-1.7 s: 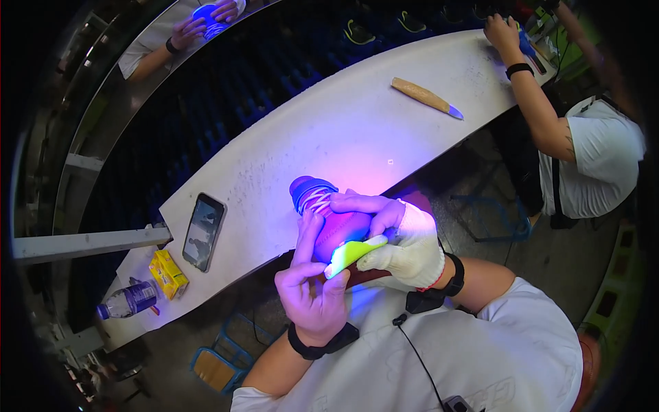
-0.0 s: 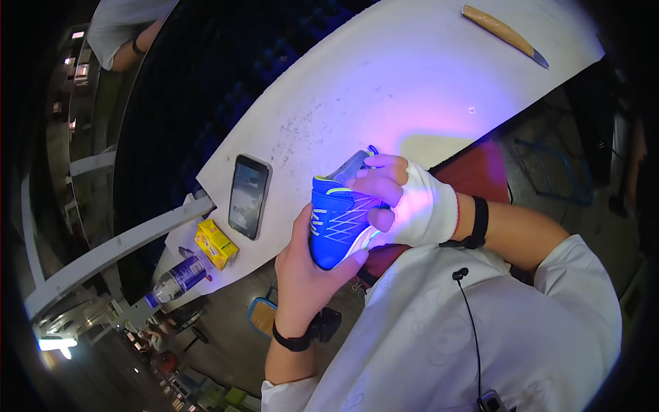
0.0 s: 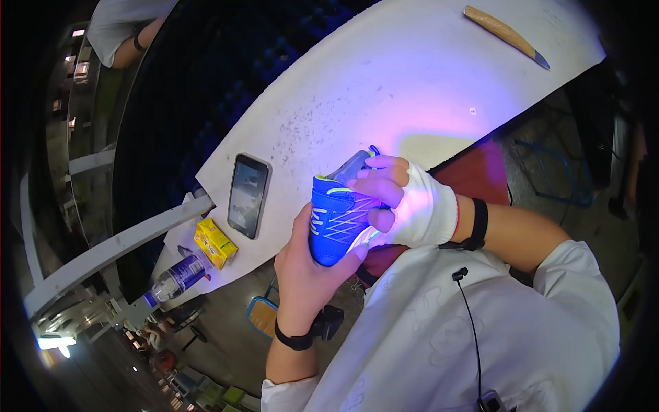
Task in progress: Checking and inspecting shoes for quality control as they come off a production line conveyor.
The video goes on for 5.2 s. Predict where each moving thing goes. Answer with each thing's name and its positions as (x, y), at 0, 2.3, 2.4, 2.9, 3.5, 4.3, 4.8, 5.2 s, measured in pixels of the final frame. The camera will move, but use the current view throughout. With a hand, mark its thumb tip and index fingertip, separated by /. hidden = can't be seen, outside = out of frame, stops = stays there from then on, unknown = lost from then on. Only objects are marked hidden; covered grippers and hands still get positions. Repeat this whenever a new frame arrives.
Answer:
blue sneaker with white and green sole: (343, 214) (366, 130) (352, 128) (383, 95) (452, 199) (380, 176) (391, 192) hidden
left hand: (359, 251)/(314, 207) (392, 165)/(354, 109) (383, 160)/(348, 119) (410, 114)/(371, 67) (425, 237)/(419, 162) (383, 208)/(350, 190) (379, 235)/(335, 193) (379, 219)/(310, 163)
right hand: (369, 239)/(377, 215) (357, 97)/(342, 66) (362, 19)/(344, 35) (352, 19)/(348, 43) (476, 266)/(447, 141) (418, 202)/(400, 127) (455, 181)/(432, 152) unknown

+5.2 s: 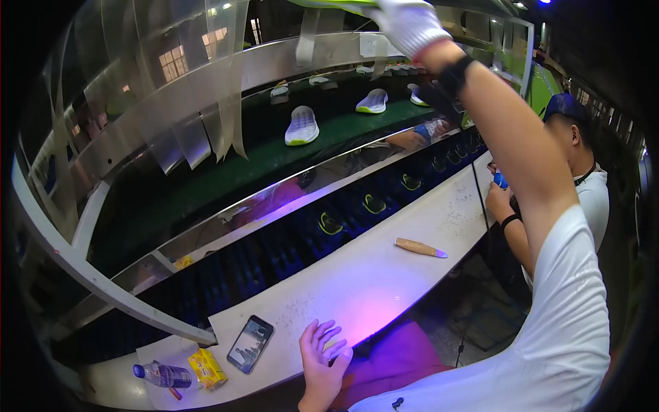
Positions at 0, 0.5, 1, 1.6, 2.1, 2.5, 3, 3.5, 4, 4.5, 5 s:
blue shoe upper: (329, 224) (329, 224) (319, 237) (347, 298) (362, 310) (358, 314) (364, 324) (367, 328) (345, 336) (325, 348) (339, 339)
white and green sole: (302, 126) (302, 126) (297, 121) (360, 225) (409, 288) (382, 330) (381, 346) (380, 358) (342, 368) (330, 374) (347, 369)
left hand: (349, 350)/(312, 320) (336, 254)/(312, 239) (315, 228)/(314, 231) (349, 306)/(340, 304) (380, 319)/(366, 301) (368, 340)/(362, 333) (377, 356)/(358, 355) (376, 363)/(350, 353) (345, 360)/(331, 349) (332, 376)/(303, 345) (342, 377)/(320, 339)
right hand: (374, 12)/outside (299, 145)/(307, 138) (307, 124)/(313, 119) (393, 242)/(382, 222) (429, 281)/(426, 277) (392, 330)/(393, 319) (383, 349)/(391, 336) (382, 367)/(394, 350) (363, 362)/(363, 347) (345, 367)/(350, 348) (352, 358)/(362, 341)

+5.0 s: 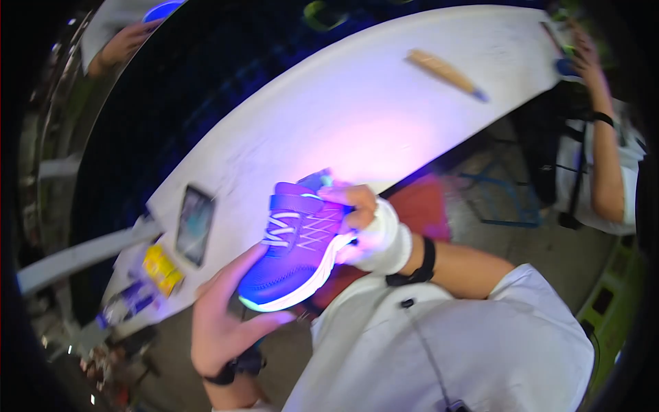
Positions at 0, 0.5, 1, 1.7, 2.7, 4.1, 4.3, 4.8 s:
blue shoe upper: (293, 239) (368, 206) (360, 203) (291, 190) (293, 158) (277, 111) hidden hidden
white and green sole: (312, 278) (405, 247) (403, 251) (364, 181) hidden (320, 194) hidden hidden
left hand: (300, 304)/(266, 232) (379, 248)/(354, 231) (386, 241)/(360, 235) (336, 228)/(304, 152) (306, 169)/(282, 134) (279, 284)/(202, 220) (294, 247)/(238, 204) (272, 107)/(236, 96)
right hand: (324, 251)/(338, 229) (385, 288)/(378, 225) (386, 291)/(389, 232) (411, 135)/(395, 139) (254, 106)/(258, 104) (411, 72)/(369, 34) unknown

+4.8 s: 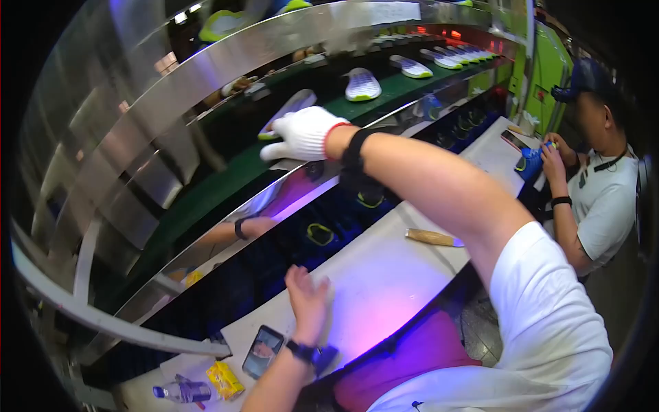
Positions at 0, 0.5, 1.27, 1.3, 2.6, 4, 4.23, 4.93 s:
blue shoe upper: (320, 235) (305, 246) (351, 308) (350, 310) (364, 346) (331, 348) (331, 351) (374, 332)
white and green sole: (288, 111) (305, 98) (403, 304) (404, 302) (386, 366) (344, 374) (352, 372) (410, 347)
left hand: (324, 279)/(298, 269) (293, 231)/(297, 233) (367, 307)/(348, 304) (369, 305)/(351, 301) (386, 380)/(362, 382) (343, 388)/(314, 360) (351, 384)/(318, 358) (406, 356)/(387, 346)
right hand: (268, 157)/(278, 136) (275, 138)/(283, 131) (406, 304)/(405, 285) (411, 300)/(409, 283) (389, 375)/(399, 356) (356, 369)/(354, 357) (358, 367)/(357, 362) (409, 370)/(401, 333)

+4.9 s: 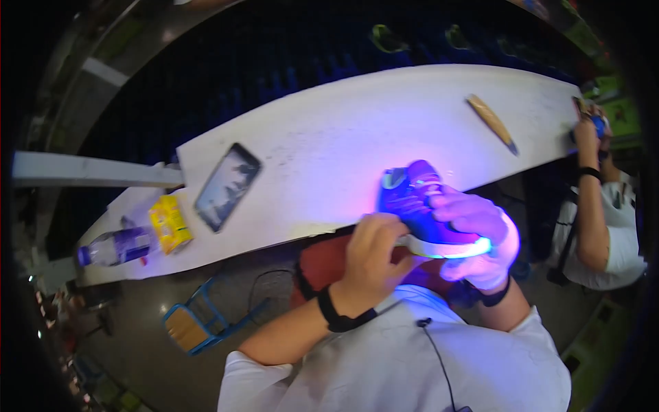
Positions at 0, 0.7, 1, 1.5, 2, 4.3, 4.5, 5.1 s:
blue shoe upper: (420, 204) (437, 200) (442, 188) (407, 173) (364, 156) hidden hidden hidden
white and green sole: (448, 248) (461, 237) (459, 212) (451, 170) hidden hidden hidden hidden
blue shoe upper: (388, 39) (388, 39) (388, 39) (388, 39) (388, 39) (388, 39) (388, 39) (335, 68)
left hand: (420, 251)/(407, 228) (434, 239)/(423, 220) (429, 222)/(427, 197) (417, 213)/(400, 143) (375, 177)/(354, 147) (358, 253)/(332, 215) (352, 163)/(325, 124) (333, 53)/(325, 52)
right hand: (434, 282)/(450, 223) (469, 247)/(483, 217) (465, 222)/(469, 192) (435, 213)/(420, 127) (367, 96)/(358, 104) unknown

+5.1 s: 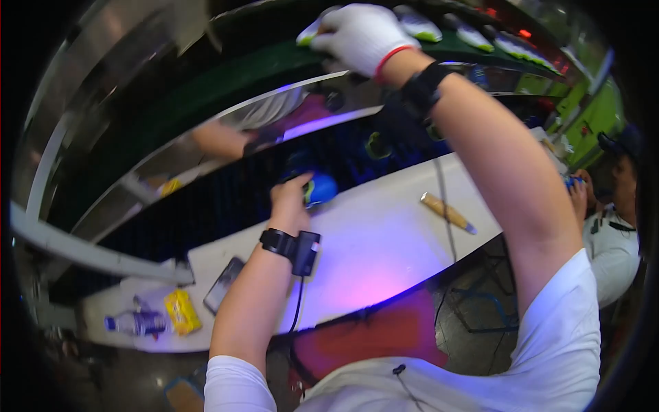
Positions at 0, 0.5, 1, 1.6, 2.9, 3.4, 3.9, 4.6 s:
blue shoe upper: (312, 188) (351, 273) (337, 269) (354, 294) (346, 317) (324, 323) (317, 322) (311, 325)
white and green sole: (317, 29) (377, 148) (428, 260) (381, 318) (357, 353) (318, 358) (316, 350) (324, 349)
left hand: (310, 175)/(305, 171) (339, 268)/(336, 251) (379, 267)/(360, 256) (355, 318)/(350, 313) (352, 355)/(349, 332) (337, 384)/(313, 329) (313, 360)/(294, 339) (316, 354)/(294, 308)
right hand: (317, 45)/(325, 42) (417, 212)/(413, 175) (451, 257)/(448, 248) (390, 328)/(395, 310) (353, 355)/(370, 339) (342, 345)/(343, 334) (331, 346)/(346, 318) (335, 333)/(341, 324)

